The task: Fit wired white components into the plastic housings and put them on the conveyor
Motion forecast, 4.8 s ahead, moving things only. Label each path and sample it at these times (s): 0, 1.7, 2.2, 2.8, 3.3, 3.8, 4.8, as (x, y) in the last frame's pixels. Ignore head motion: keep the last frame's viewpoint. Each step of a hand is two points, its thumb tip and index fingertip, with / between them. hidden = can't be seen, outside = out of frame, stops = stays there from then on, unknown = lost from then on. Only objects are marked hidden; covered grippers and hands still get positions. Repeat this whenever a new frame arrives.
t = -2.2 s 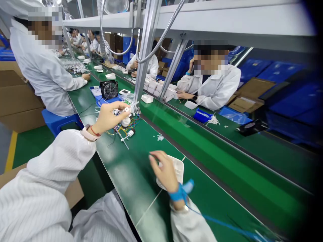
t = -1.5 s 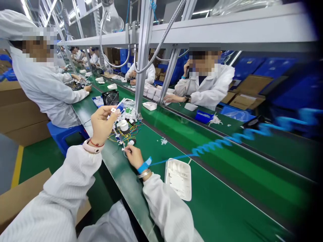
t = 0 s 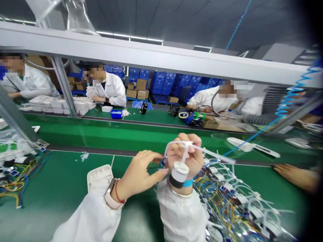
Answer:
wired white pump with tubes: (180, 169) (191, 132) (188, 132) (120, 154) (81, 170) hidden (64, 178)
right hand: (197, 141)/(198, 144) (196, 131)/(191, 127) (192, 128)/(184, 125) (144, 134)/(143, 137) (116, 141)/(117, 147) (93, 146)/(93, 145) (90, 152)/(90, 154)

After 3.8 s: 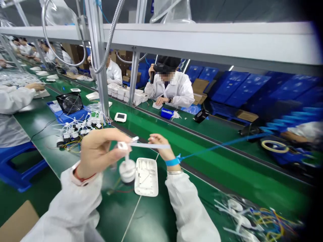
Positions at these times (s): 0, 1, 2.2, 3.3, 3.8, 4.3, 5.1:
wired white pump with tubes: (127, 167) (129, 158) (132, 159) (131, 161) (131, 161) (126, 161) (145, 187)
left hand: (128, 149)/(132, 141) (131, 148)/(131, 149) (135, 156)/(138, 153) (132, 151)/(134, 151) (131, 150)/(133, 151) (128, 157)/(131, 156) (138, 184)/(142, 179)
right hand: (151, 138)/(149, 137) (140, 140)/(139, 142) (135, 153)/(137, 154) (153, 160)/(149, 159) (154, 159)/(151, 159) (156, 159)/(154, 154) (149, 189)/(147, 189)

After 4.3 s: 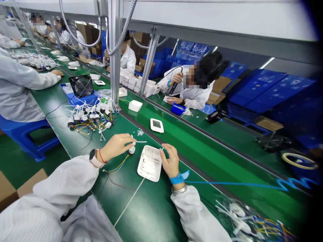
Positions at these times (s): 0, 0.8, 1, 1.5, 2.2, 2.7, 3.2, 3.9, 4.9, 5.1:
wired white pump with tubes: (132, 148) (149, 174) (166, 163) (152, 151) (152, 150) (153, 150) (151, 151) (154, 154) stops
left hand: (134, 144)/(137, 144) (144, 169)/(148, 165) (156, 161)/(158, 158) (146, 150)/(147, 150) (148, 152)/(148, 152) (147, 162)/(150, 144) (146, 162)/(152, 144) unknown
right hand: (161, 151)/(160, 145) (153, 176)/(150, 176) (173, 165)/(171, 161) (155, 155)/(155, 153) (151, 154)/(153, 150) (148, 157)/(145, 155) (146, 157)/(144, 157) (158, 158)/(159, 155) (155, 163)/(154, 160) (155, 163)/(155, 160)

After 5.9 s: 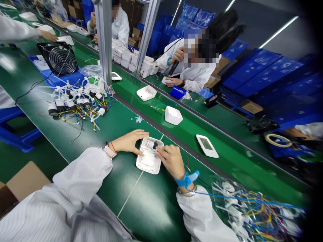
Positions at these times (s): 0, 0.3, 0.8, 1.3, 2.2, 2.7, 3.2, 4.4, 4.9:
white plastic housing: (150, 155) (150, 156) (150, 156) (149, 155) (164, 102) (160, 98) (156, 93) (156, 93) hidden
white plastic housing: (146, 93) (146, 93) (146, 93) (146, 93) (146, 93) (146, 93) (154, 94) (142, 157) (142, 157)
wired white pump with tubes: (152, 145) (152, 144) (153, 146) (153, 145) (169, 100) hidden hidden hidden hidden
wired white pump with tubes: (101, 112) (101, 112) (101, 112) (101, 112) (101, 112) (101, 112) (101, 112) (105, 101) (116, 133)
left hand: (144, 156)/(151, 136) (144, 156)/(151, 136) (144, 155)/(150, 136) (143, 155)/(152, 136) (140, 128)/(141, 121) (141, 132)/(144, 124) (140, 131)/(144, 125) (107, 87)/(108, 86) (115, 119)/(121, 114)
right hand: (156, 152)/(155, 149) (155, 153)/(154, 150) (158, 157)/(157, 152) (154, 156)/(156, 156) (170, 98)/(169, 98) unknown

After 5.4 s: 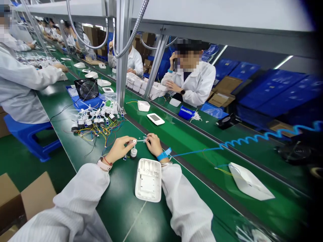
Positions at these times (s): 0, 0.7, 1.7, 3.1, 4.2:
wired white pump with tubes: (134, 151) (137, 150) (139, 154) (135, 145) (156, 168)
left hand: (135, 143)/(137, 142) (139, 150)/(142, 148) (141, 154)/(145, 152) (141, 143)/(141, 141) (150, 168)/(149, 166)
right hand: (146, 141)/(145, 142) (142, 149)/(142, 151) (144, 150)/(145, 151) (159, 162)/(158, 154) (166, 174)/(164, 170)

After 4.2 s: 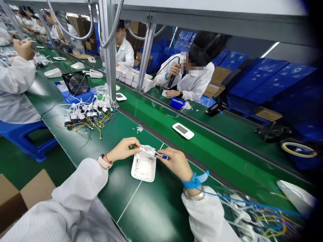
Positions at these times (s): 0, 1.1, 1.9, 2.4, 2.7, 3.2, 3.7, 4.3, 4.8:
wired white pump with tubes: (149, 152) (142, 149) (145, 151) (145, 151) (148, 151) (150, 151) (147, 152) (146, 151) (144, 155)
left hand: (142, 151)/(141, 149) (138, 155)/(139, 151) (137, 158)/(141, 143) (137, 158)/(141, 144) (143, 155)/(147, 150) (147, 155)/(146, 155) (136, 161)/(147, 148) (136, 161)/(147, 148) (137, 159)/(148, 151)
right hand: (157, 155)/(155, 153) (139, 155)/(136, 154) (146, 156)/(144, 153) (150, 158)/(151, 157) (152, 154)/(151, 157) (149, 157)/(150, 157) (150, 157)/(150, 158) (150, 161)/(149, 161) (158, 158)/(156, 150)

